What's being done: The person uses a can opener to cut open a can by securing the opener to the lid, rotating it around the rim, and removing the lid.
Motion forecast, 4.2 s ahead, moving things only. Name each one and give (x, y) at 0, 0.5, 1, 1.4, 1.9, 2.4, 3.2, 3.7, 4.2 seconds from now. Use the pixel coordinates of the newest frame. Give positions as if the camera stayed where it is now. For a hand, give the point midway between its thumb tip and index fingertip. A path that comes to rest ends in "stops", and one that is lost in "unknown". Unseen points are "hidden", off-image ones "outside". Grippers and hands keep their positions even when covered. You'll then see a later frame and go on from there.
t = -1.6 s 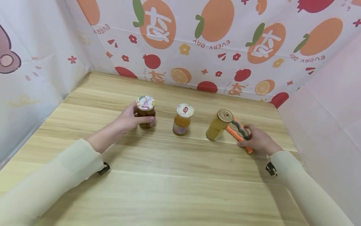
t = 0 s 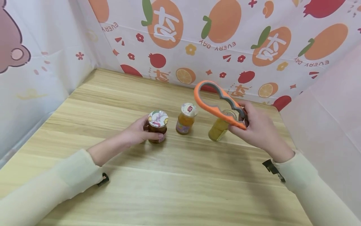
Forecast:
orange and gray jar opener: (221, 104) (186, 117) (167, 125) (166, 126) (164, 127) (164, 128) (164, 129) (162, 132) (161, 134)
glass jar of brown fruit: (157, 131) (163, 139) (166, 143) (168, 144) (168, 145) (168, 146) stops
white lid with colorful purple print: (158, 119) (164, 128) (169, 127) (171, 128) (171, 129) (171, 129) (171, 129) (169, 130) (168, 132)
left hand: (152, 126) (159, 134) (170, 134) (171, 136) (169, 136) (170, 136) (172, 138) (169, 139) (169, 144)
right hand: (223, 116) (191, 125) (173, 131) (172, 132) (168, 126) (165, 125) (168, 132) stops

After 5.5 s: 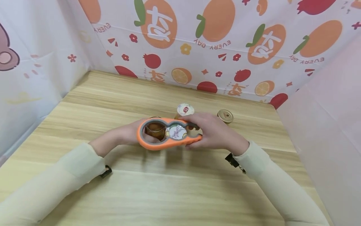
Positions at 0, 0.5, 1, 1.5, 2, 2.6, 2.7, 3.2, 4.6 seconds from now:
orange and gray jar opener: (169, 133) (172, 137) (173, 140) (173, 140) (172, 138) (170, 137) (170, 137) (167, 137) (165, 145)
glass jar of brown fruit: (155, 132) (150, 121) (145, 114) (142, 112) stops
white lid with colorful purple print: (176, 132) (179, 136) (180, 139) (180, 139) (178, 137) (178, 136) (178, 136) (175, 137) (173, 144)
left hand: (159, 136) (148, 125) (143, 116) (139, 112) (127, 100) (136, 119) (141, 123) (169, 131) (167, 139)
right hand: (172, 134) (174, 138) (176, 141) (176, 141) (174, 140) (172, 141) (172, 140) (169, 142) (169, 142)

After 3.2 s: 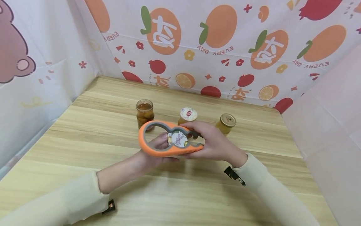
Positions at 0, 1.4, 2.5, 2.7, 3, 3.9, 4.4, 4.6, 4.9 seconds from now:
orange and gray jar opener: (170, 139) (168, 146) (168, 152) (171, 149) (174, 147) (182, 147) stops
white lid with colorful purple print: (178, 139) (176, 146) (174, 149) (170, 148) (163, 147) (144, 146) (140, 148) stops
left hand: (172, 133) (170, 141) (170, 147) (166, 148) (159, 148) (138, 149) (134, 152) stops
right hand: (172, 144) (172, 144) (174, 144) (177, 142) (182, 141) (187, 142) stops

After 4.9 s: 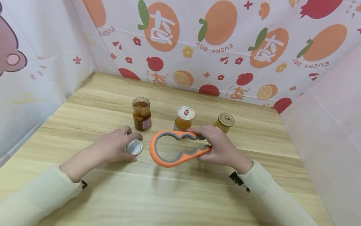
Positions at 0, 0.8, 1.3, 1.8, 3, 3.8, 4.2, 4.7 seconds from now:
orange and gray jar opener: (179, 148) (186, 144) (187, 140) (187, 136) (184, 138) (182, 141) (181, 142) (178, 144)
glass jar of orange fruit: (183, 124) (183, 124) (183, 124) (182, 125) (178, 140) (179, 149) stops
white lid with red logo: (186, 113) (186, 113) (186, 113) (185, 113) (184, 133) (185, 139) stops
left hand: (129, 151) (165, 117) (170, 111) (179, 118) (180, 141) (185, 144) (184, 145) (181, 146)
right hand: (183, 143) (190, 140) (191, 137) (191, 135) (188, 135) (187, 137) (181, 139) (173, 136)

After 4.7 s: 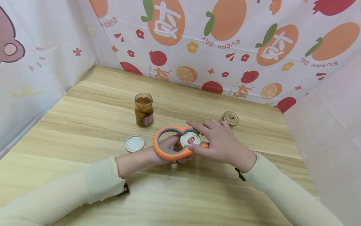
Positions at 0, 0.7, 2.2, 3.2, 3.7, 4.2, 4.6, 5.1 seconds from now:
orange and gray jar opener: (182, 143) (183, 143) (183, 147) (195, 143) (197, 146) (197, 150) (195, 153) (193, 155)
glass jar of orange fruit: (184, 150) (186, 151) (186, 150) (189, 142) (190, 134) (191, 128) (191, 125) (191, 120)
white lid with red logo: (190, 140) (191, 141) (192, 141) (205, 139) (207, 142) (207, 145) (205, 147) (202, 149)
left hand: (184, 145) (189, 147) (188, 150) (188, 144) (189, 138) (188, 129) (187, 126) (188, 122)
right hand: (177, 135) (182, 142) (182, 136) (193, 135) (196, 137) (196, 140) (194, 143) (191, 144)

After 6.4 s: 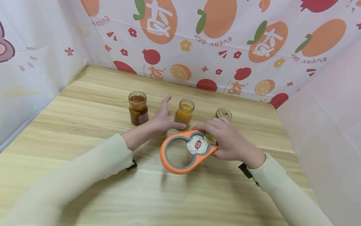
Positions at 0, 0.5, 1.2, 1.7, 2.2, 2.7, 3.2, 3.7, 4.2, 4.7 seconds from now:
orange and gray jar opener: (188, 151) (187, 150) (183, 152) (183, 152) (183, 152) (183, 151) (181, 151) (178, 154) stops
white lid with red logo: (197, 145) (197, 145) (193, 147) (192, 146) (192, 147) (192, 145) (190, 146) (187, 148) stops
left hand: (169, 110) (168, 127) (181, 148) (182, 146) (181, 146) (182, 145) (182, 145) (179, 145) (178, 146) (178, 148)
right hand: (187, 141) (187, 140) (182, 143) (180, 143) (180, 143) (181, 141) (179, 142) (176, 143) (175, 141) (180, 140)

